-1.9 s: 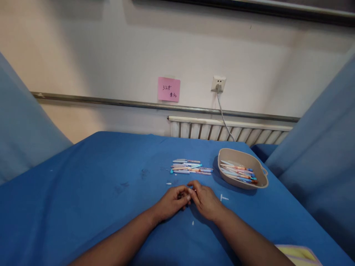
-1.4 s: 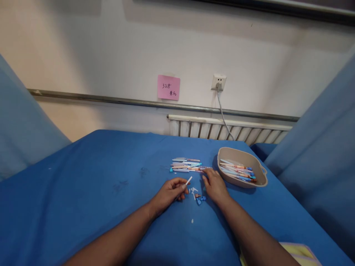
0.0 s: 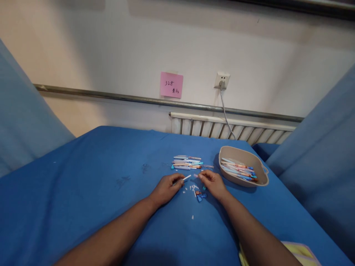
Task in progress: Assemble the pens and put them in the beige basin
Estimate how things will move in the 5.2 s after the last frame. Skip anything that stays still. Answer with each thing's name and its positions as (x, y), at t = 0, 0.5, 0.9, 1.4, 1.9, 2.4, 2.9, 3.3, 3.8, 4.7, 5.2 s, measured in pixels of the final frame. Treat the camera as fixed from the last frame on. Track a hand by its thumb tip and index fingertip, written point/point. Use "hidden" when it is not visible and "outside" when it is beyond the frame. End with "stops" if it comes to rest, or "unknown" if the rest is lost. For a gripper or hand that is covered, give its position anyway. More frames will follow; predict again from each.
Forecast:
pink pen: (184, 180) (186, 181) (186, 185) (188, 185) (188, 184) (189, 186) (188, 183) (187, 182) (188, 182) (187, 183) (187, 184)
left hand: (185, 182)/(188, 183) (185, 184)/(190, 184) (187, 189)/(191, 183) (187, 188)/(191, 184) (186, 186)/(189, 184) (187, 189)/(189, 184) (187, 185)/(188, 185) (185, 183)/(186, 184) (184, 182)/(185, 183) (185, 184)/(185, 185) (188, 185)/(187, 186)
right hand: (199, 176)/(199, 179) (198, 178)/(197, 182) (194, 184)/(192, 186) (194, 186)/(192, 187) (194, 187)/(192, 185) (191, 186)/(195, 192) (192, 186)/(194, 190) stops

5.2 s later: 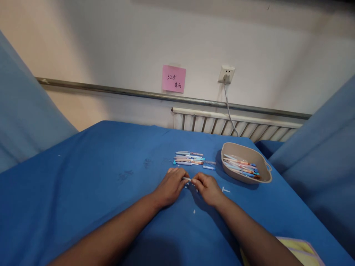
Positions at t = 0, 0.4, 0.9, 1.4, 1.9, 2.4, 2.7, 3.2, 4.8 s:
pink pen: (188, 180) (190, 179) (190, 178) (189, 179) (194, 172) (193, 173) (192, 175) (194, 176) (225, 157)
left hand: (189, 180)/(189, 182) (189, 180)/(189, 181) (188, 179)/(188, 180) (190, 182)/(189, 181) (187, 175)/(190, 175) (188, 179)/(189, 179) (189, 180)/(190, 181) (189, 182)/(191, 180) (225, 162)/(223, 162)
right hand: (193, 180)/(193, 185) (193, 182)/(193, 183) (193, 183)/(194, 180) (194, 179)/(193, 186) (204, 168)/(201, 167) (196, 173)/(196, 167) (194, 175)/(194, 174) (194, 177)/(195, 177) (200, 168)/(195, 165)

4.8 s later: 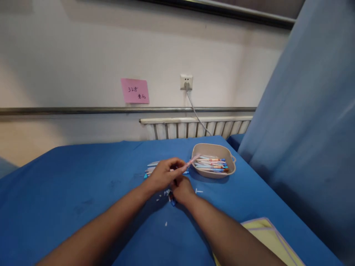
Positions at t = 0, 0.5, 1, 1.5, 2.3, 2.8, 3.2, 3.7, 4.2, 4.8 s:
light blue pen: (158, 178) (158, 178) (158, 178) (158, 178) (158, 178) (158, 178) (160, 182) (164, 184) (166, 184) (166, 178)
left hand: (187, 169)/(187, 169) (211, 160)/(210, 161) (204, 188)/(208, 182) (131, 204)/(138, 196) (144, 208)/(153, 198) (154, 184)/(160, 176) (156, 186)/(159, 181) (157, 190)/(158, 188) (159, 191)/(160, 190) (158, 187)/(159, 189)

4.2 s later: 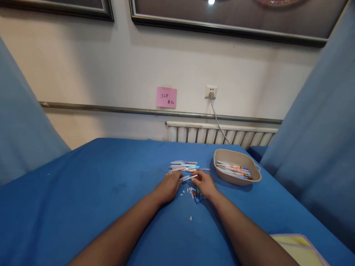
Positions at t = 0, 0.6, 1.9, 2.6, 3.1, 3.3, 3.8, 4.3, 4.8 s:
light blue pen: (189, 178) (190, 172) (185, 187) (175, 170) (165, 167) (165, 168) (175, 170) (184, 178) (187, 182)
blue pen barrel piece: hidden hidden hidden (203, 174) (203, 175) (203, 178) (202, 172) (196, 175) (192, 180)
left hand: (184, 182)/(184, 181) (184, 177)/(184, 180) (191, 183)/(192, 186) (177, 171)/(178, 168) (167, 167)/(169, 165) (167, 166)/(169, 165) (176, 172)/(176, 172) (185, 182)/(184, 182) (188, 184)/(187, 185)
right hand: (191, 178)/(191, 176) (207, 163)/(204, 166) (195, 172)/(190, 175) (204, 175)/(202, 171) (204, 180)/(202, 174) (205, 180)/(202, 176) (203, 172)/(201, 172) (199, 171)/(198, 176) (194, 176)/(194, 180)

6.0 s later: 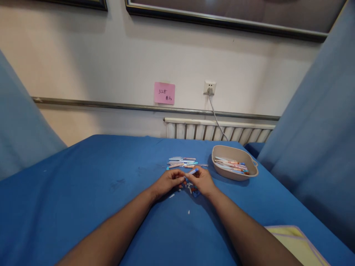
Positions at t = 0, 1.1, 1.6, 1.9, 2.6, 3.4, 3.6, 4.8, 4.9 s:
light blue pen: (190, 174) (187, 180) (187, 179) (187, 181) (185, 172) (191, 185) (191, 189) (183, 179) (183, 180)
left hand: (187, 179)/(187, 179) (188, 183)/(189, 184) (187, 183)/(188, 186) (186, 181)/(188, 182) (186, 175)/(187, 177) (192, 195)/(191, 189) (191, 195)/(192, 191) (192, 185)/(190, 185) (192, 186)/(191, 185)
right hand: (186, 175)/(189, 175) (188, 179)/(191, 183) (188, 178)/(190, 181) (188, 179)/(191, 184) (197, 166)/(197, 167) (199, 197)/(199, 194) (201, 195)/(201, 193) (196, 186)/(197, 186) (198, 185)/(198, 186)

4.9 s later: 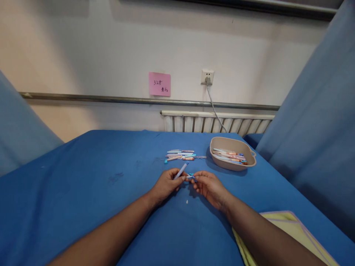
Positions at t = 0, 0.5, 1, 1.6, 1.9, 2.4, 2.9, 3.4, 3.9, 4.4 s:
light blue pen: (180, 172) (183, 176) (185, 179) (187, 179) (187, 179) (186, 178) (185, 178) (186, 179) stops
small white pen plunger: (192, 178) (191, 181) (198, 171) (197, 174) (199, 172) (200, 172) (198, 173) stops
left hand: (188, 177)/(187, 177) (191, 182)/(189, 181) (189, 180)/(192, 184) (190, 182)/(192, 185) (189, 181)/(193, 184) (189, 180)/(193, 183) (188, 181)/(192, 183) (189, 182)/(192, 184) (189, 182)/(192, 184) (191, 182)/(190, 190)
right hand: (194, 177)/(194, 177) (191, 176)/(195, 182) (202, 168)/(203, 173) (198, 173)/(200, 178) (204, 166)/(200, 174) (203, 166)/(203, 172) (202, 172)/(202, 168) (200, 170)/(201, 167) (200, 170)/(202, 168) (198, 171)/(200, 169)

